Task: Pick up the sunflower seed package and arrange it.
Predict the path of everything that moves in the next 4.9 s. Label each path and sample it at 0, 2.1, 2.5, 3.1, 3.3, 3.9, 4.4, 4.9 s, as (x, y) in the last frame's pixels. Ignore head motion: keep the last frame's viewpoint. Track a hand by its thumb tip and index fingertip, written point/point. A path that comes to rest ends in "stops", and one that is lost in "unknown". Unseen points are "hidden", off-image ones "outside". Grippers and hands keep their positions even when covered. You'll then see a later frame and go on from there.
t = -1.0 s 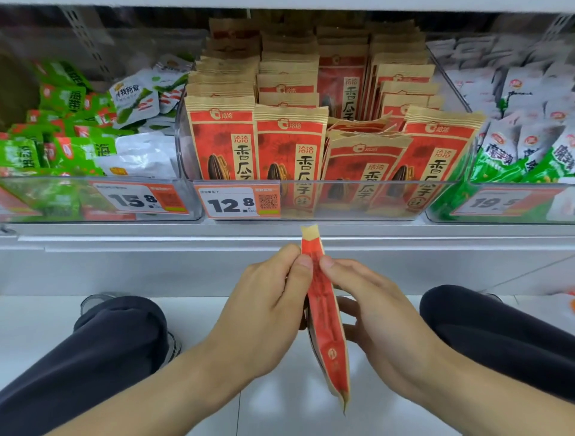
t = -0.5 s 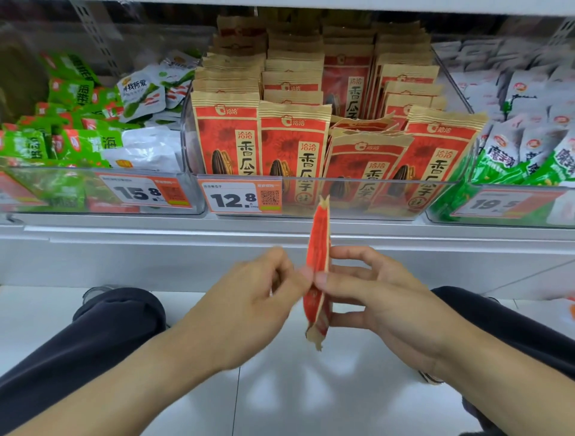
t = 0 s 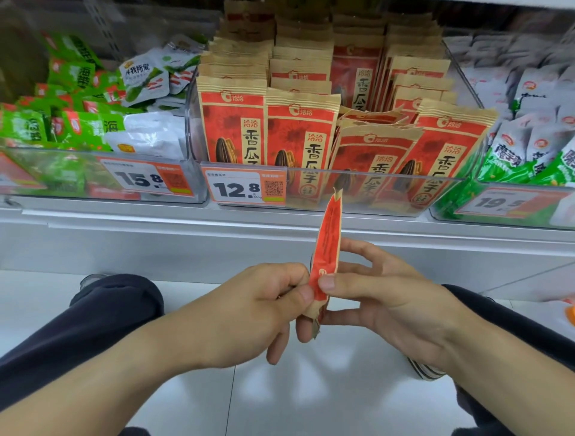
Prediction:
red and tan sunflower seed packet: (324, 263) (313, 334) (294, 306) (310, 253) (303, 253) (284, 277) (318, 288) (308, 316)
left hand: (307, 285)/(305, 311) (316, 240)/(342, 262) unknown
right hand: (311, 296)/(315, 247) (330, 256)/(314, 263) (292, 331)/(289, 251) (304, 291)/(304, 231) (299, 314)/(301, 226) (279, 326)/(295, 251) (335, 239)/(325, 249) (331, 255)/(316, 278)

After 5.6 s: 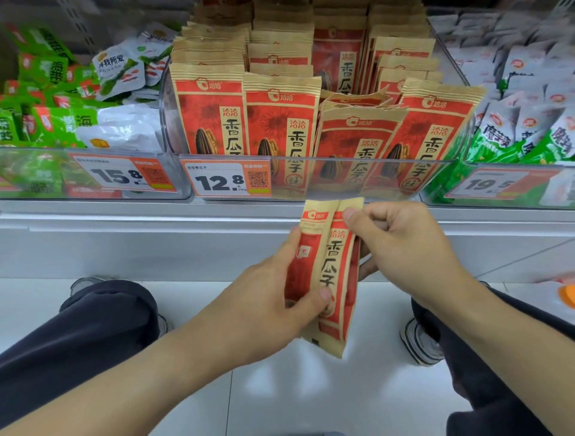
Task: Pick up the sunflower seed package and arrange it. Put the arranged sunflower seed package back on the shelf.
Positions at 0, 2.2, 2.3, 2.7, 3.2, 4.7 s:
red and tan sunflower seed packet: (325, 274) hidden outside outside (371, 32) (338, 32)

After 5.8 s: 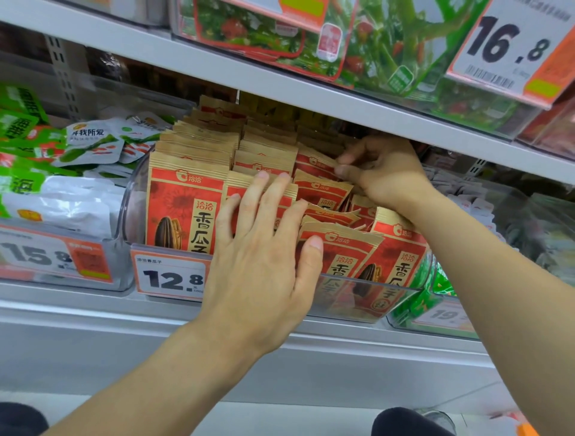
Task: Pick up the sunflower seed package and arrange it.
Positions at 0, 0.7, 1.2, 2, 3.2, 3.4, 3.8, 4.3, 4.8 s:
red and tan sunflower seed packet: (321, 192) (333, 199) hidden (309, 377) (284, 333) (269, 383) (298, 433) outside (265, 398)
left hand: (313, 232)/(302, 204) (317, 231)/(298, 190) (333, 236)/(332, 147) (288, 329)/(285, 334) (278, 330)/(259, 318) (277, 285)/(262, 339) (295, 347)/(284, 386) (278, 320)/(264, 393) (237, 299)/(233, 348)
right hand: (334, 166)/(343, 165) (357, 198)/(353, 198) (542, 129)/outside (330, 297)/(311, 300) (324, 339)/(309, 306) (299, 350)/(270, 339) (304, 323)/(263, 363) (301, 326)/(256, 435) (260, 384)/(238, 368)

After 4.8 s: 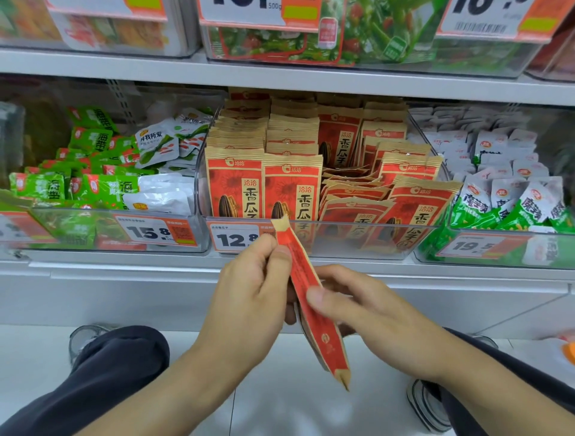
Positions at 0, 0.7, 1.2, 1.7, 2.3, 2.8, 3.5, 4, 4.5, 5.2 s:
red and tan sunflower seed packet: (311, 301) (299, 288) (289, 301) (296, 304) (297, 343) (291, 336) (269, 238) (282, 239) (290, 232) (277, 295)
left hand: (284, 245)/(287, 276) (303, 319)/(300, 335) (294, 302)/(286, 322) (273, 275)/(286, 295) (308, 272)/(313, 269) (292, 249)/(321, 270) (287, 254)/(266, 202) (284, 291)/(307, 269) (293, 283)/(310, 260) (266, 260)/(268, 250)
right hand: (305, 290)/(292, 289) (311, 342)/(292, 288) (305, 370)/(295, 283) (320, 272)/(320, 288) (316, 274)/(302, 297) (288, 320)/(290, 289) (296, 307)/(278, 268) (309, 302)/(300, 266) (295, 316)/(303, 262) (295, 306)/(299, 279)

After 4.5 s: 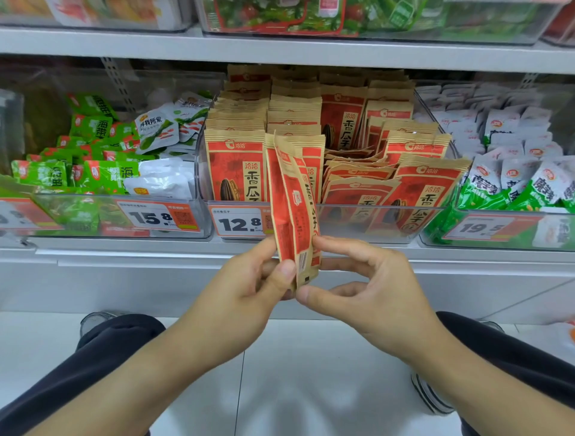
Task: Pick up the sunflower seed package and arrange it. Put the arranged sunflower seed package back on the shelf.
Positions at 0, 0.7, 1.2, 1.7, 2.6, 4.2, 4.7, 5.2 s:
red and tan sunflower seed packet: (292, 214) (280, 277) (292, 307) (300, 320) (336, 265) (336, 230) (367, 170) (395, 115)
left hand: (296, 265)/(313, 242) (269, 243)/(271, 233) (292, 249)/(300, 240) (288, 255)/(292, 250) (343, 330)/(311, 216) (311, 275)/(313, 230) unknown
right hand: (298, 298)/(306, 244) (298, 288)/(302, 261) (305, 276)/(297, 270) (300, 280)/(302, 278) (339, 249)/(346, 205) (364, 260)/(371, 224) unknown

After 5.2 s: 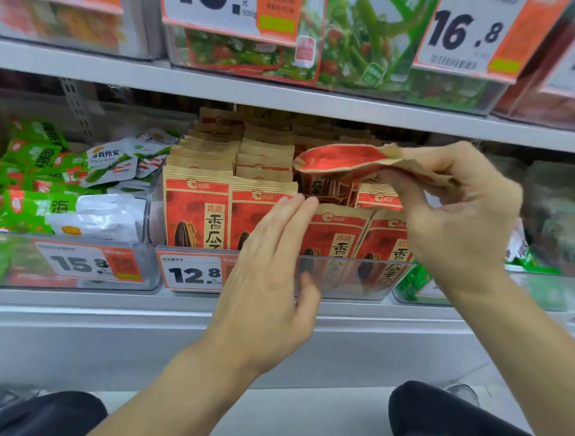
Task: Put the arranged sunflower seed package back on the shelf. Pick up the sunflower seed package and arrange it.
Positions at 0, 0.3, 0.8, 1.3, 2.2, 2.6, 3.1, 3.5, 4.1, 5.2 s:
red and tan sunflower seed packet: (370, 165) (352, 160) (327, 172) (323, 166) (317, 172) (318, 177) (317, 168) (315, 165) (310, 150) (310, 150)
red and tan sunflower seed packet: hidden hidden hidden hidden hidden hidden hidden (321, 184) (326, 181) (293, 303)
left hand: (305, 273)/(311, 201) (297, 273)/(313, 198) (294, 266)/(308, 190) (293, 264)/(307, 189) (294, 263)/(306, 187) (297, 263)/(308, 187) (299, 262)/(306, 186) (296, 265)/(306, 188) (302, 258)/(293, 186) (259, 256)/(296, 273)
right hand: (390, 169)/(401, 159) (373, 158)/(379, 164) (330, 170)/(331, 166) (334, 165)/(335, 158) (317, 176)/(326, 167) (324, 142)/(324, 170) (320, 165)/(330, 147) (329, 162)/(331, 161) (370, 185)/(350, 172) (349, 237)/(337, 222)

